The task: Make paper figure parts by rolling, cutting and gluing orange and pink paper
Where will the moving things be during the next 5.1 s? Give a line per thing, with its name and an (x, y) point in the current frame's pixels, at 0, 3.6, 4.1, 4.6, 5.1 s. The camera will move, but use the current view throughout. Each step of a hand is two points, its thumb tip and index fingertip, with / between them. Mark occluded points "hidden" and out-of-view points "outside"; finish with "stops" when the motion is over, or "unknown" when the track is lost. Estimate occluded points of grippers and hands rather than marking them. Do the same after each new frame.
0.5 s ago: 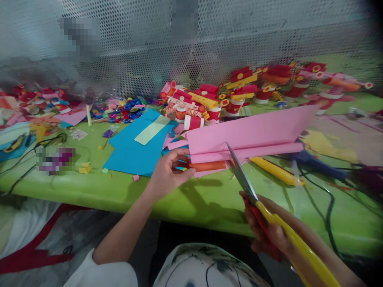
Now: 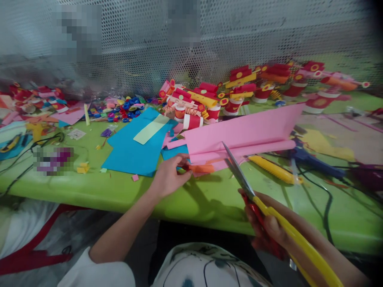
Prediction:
scissors with yellow and red handles: (254, 201) (245, 206) (244, 205) (239, 207) (235, 209)
pink paper sheet: (241, 134) hidden (224, 148) (223, 152) (221, 154)
right hand: (260, 209)/(242, 191) (247, 216)/(238, 205) (245, 214)/(236, 207) unknown

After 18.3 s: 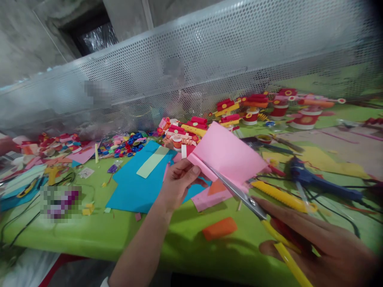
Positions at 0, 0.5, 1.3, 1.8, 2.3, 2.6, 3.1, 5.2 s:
scissors with yellow and red handles: (259, 211) (256, 211) (250, 179) (245, 179) (239, 182) (238, 185) (238, 185) hidden
pink paper sheet: (227, 156) (214, 164) (210, 168) (182, 171) stops
small pink paper roll: hidden hidden (206, 166) (207, 172) (213, 178) (216, 182) (218, 182) (205, 170)
left hand: (200, 166)/(203, 162) (207, 172)/(208, 168) (205, 168)/(206, 161) (214, 178)/(210, 168) (219, 183)/(216, 177) (224, 188)/(219, 178) (217, 180)/(218, 177) (207, 167)/(204, 170)
right hand: (263, 232)/(252, 195) (255, 227)/(246, 193) (258, 199)/(253, 176) (251, 187)/(245, 172) (246, 188)/(244, 180) (231, 184)/(223, 173) (228, 185)/(227, 181) unknown

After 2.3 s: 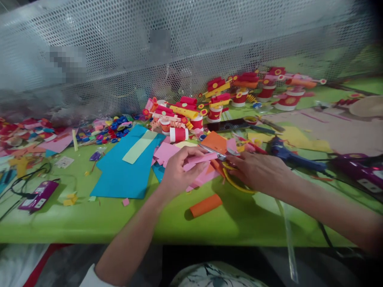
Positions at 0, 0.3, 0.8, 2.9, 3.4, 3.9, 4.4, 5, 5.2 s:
scissors with yellow and red handles: (226, 162) (227, 164) (227, 164) hidden (249, 164) (244, 166) stops
small pink paper roll: (202, 159) (205, 163) (207, 162) (195, 151) (198, 152) (200, 151) (198, 151) (200, 152) (200, 153)
left hand: (208, 163)/(205, 157) (212, 167)/(209, 158) (206, 160)/(208, 157) (196, 148)/(193, 151) (200, 152)/(198, 149) (202, 156)/(199, 151) stops
right hand: (232, 166)/(231, 160) (220, 164)/(213, 153) (217, 165)/(215, 161) unknown

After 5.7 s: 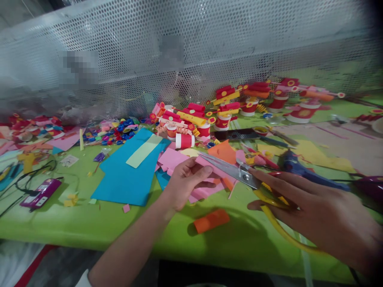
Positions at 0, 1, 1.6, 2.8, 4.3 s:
scissors with yellow and red handles: (249, 179) (248, 178) (258, 165) (249, 177) (254, 184)
small pink paper roll: (211, 167) (213, 169) (211, 166) (202, 168) (229, 207)
orange paper roll: (211, 221) (211, 221) (211, 221) (211, 221) (204, 215)
left hand: (214, 167)/(210, 167) (218, 170)/(216, 169) (214, 168)/(212, 165) (208, 165)/(199, 163) (200, 218)/(198, 210)
right hand: (264, 194)/(251, 170) (262, 192)/(249, 169) (262, 181)/(262, 161) (252, 179)/(249, 170) (235, 212)/(230, 202)

